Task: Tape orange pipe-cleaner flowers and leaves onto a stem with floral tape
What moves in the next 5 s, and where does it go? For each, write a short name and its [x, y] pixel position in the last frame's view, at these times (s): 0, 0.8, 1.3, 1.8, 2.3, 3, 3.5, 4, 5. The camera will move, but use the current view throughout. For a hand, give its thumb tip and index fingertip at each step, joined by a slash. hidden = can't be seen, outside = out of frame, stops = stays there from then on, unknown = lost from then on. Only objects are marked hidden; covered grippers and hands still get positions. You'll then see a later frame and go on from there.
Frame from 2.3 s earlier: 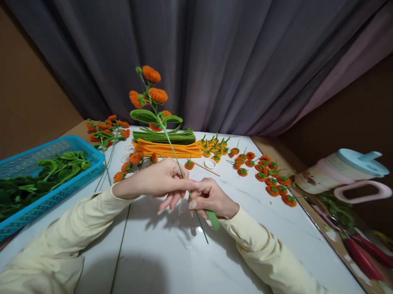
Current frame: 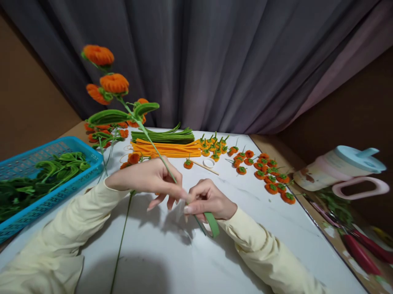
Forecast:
orange pipe-cleaner flower stem with leaves: [139, 123] [137, 124] [129, 121] [137, 116] [105, 128] [140, 128] [111, 132] [130, 126] [91, 140]
green floral tape roll: [211, 225] [209, 229] [211, 231] [207, 228] [210, 233] [209, 220] [214, 235] [215, 228] [216, 233]
left hand: [186, 200]/[177, 202] [188, 210]/[175, 210] [187, 215]/[177, 222] [193, 209]/[179, 219] [184, 216]/[172, 224] [194, 199]/[177, 200] [185, 220]/[179, 219] [199, 207]/[180, 208] [193, 218]/[174, 223]
right hand: [185, 211]/[186, 213] [183, 223]/[190, 218] [189, 235]/[184, 225] [186, 226]/[188, 218] [189, 221]/[181, 226] [190, 207]/[190, 210] [194, 227]/[190, 230] [196, 217]/[193, 217] [198, 223]/[192, 230]

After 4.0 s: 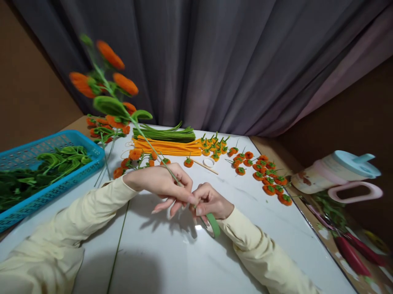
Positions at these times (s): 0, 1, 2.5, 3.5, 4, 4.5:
orange pipe-cleaner flower stem with leaves: [134, 123] [96, 135] [73, 126] [122, 103] stops
green floral tape roll: [212, 225] [213, 229] [210, 227] [204, 221] stops
left hand: [198, 203]/[180, 204] [193, 214]/[174, 218] [188, 210]/[180, 215] [196, 199]/[183, 200] [193, 191]/[180, 195] [193, 192]/[181, 195]
right hand: [195, 214]/[192, 214] [196, 219]/[191, 226] [193, 211]/[187, 215] [191, 216]/[194, 207] [195, 199]/[186, 207] [191, 205]/[190, 208]

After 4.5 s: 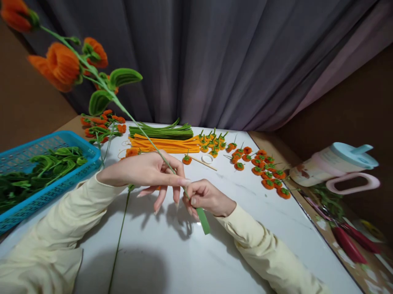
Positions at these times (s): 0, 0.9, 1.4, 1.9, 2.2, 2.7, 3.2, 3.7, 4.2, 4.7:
orange pipe-cleaner flower stem with leaves: [114, 98] [103, 101] [150, 91] [125, 86] [96, 109] [105, 96] [126, 106] [133, 144] [124, 171] [120, 173]
green floral tape roll: [203, 220] [199, 234] [195, 230] [198, 229] [200, 224] [195, 219] [201, 216] [204, 218] [209, 221] [209, 221]
red-handled pliers: [349, 237] [349, 237] [349, 237] [349, 237] [349, 237] [349, 237] [349, 237] [349, 237] [349, 237] [336, 228]
left hand: [191, 190]/[179, 193] [185, 204]/[178, 206] [187, 200]/[172, 200] [185, 199]/[173, 199] [193, 198]/[182, 196] [187, 201]/[174, 200] [189, 202]/[175, 200] [196, 212]/[184, 210] [186, 210]/[176, 216] [185, 206]/[188, 207]
right hand: [190, 202]/[189, 205] [188, 213]/[189, 222] [187, 222]/[185, 219] [186, 219]/[185, 225] [191, 216]/[192, 217] [181, 223]/[177, 219] [186, 220]/[186, 224] [195, 242]/[184, 204] [242, 208]/[231, 204] [336, 225]/[329, 217]

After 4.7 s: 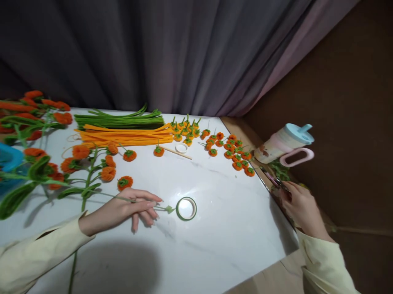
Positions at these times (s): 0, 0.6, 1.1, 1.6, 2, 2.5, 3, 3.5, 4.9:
orange pipe-cleaner flower stem with leaves: [55, 182] [64, 163] [71, 161] stops
red-handled pliers: [284, 193] [293, 195] [270, 206] [232, 227] [173, 258] [164, 258] [158, 256] [156, 257] [152, 257]
left hand: [156, 204]/[161, 203] [149, 205]/[158, 205] [147, 208]/[155, 211] stops
right hand: [284, 191]/[280, 186] [288, 194]/[295, 197] unknown

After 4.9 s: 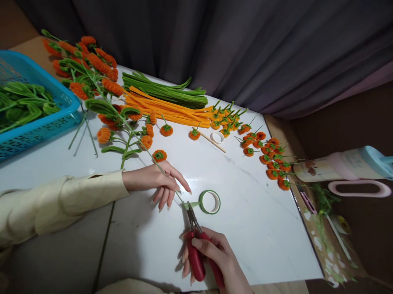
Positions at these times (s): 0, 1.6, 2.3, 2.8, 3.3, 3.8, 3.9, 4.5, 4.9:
red-handled pliers: [198, 243] hidden hidden [330, 236] stops
small pink thread snips: [306, 200] [306, 200] [318, 199] [361, 266] [320, 280] [296, 273] [297, 271] [292, 260] [286, 257]
left hand: [179, 190]/[190, 195] [180, 190]/[187, 194] [179, 190]/[184, 195] stops

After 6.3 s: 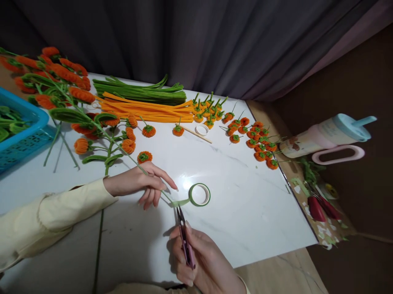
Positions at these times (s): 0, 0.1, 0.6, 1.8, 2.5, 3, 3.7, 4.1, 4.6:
green floral tape roll: [199, 194] [199, 194] [199, 194] [199, 194] [199, 194] [199, 194] [199, 194] [238, 199] [322, 183]
small pink thread snips: [185, 238] [185, 237] [183, 230] [185, 226] [185, 224] [300, 197] [304, 189] stops
right hand: [187, 222]/[172, 237] [186, 221]/[172, 236] [182, 216]/[171, 229] [184, 216]/[176, 228] [185, 216]/[178, 229] [291, 198]/[292, 192] [222, 203]/[217, 192] [248, 211]/[238, 206] [323, 187]/[315, 190]

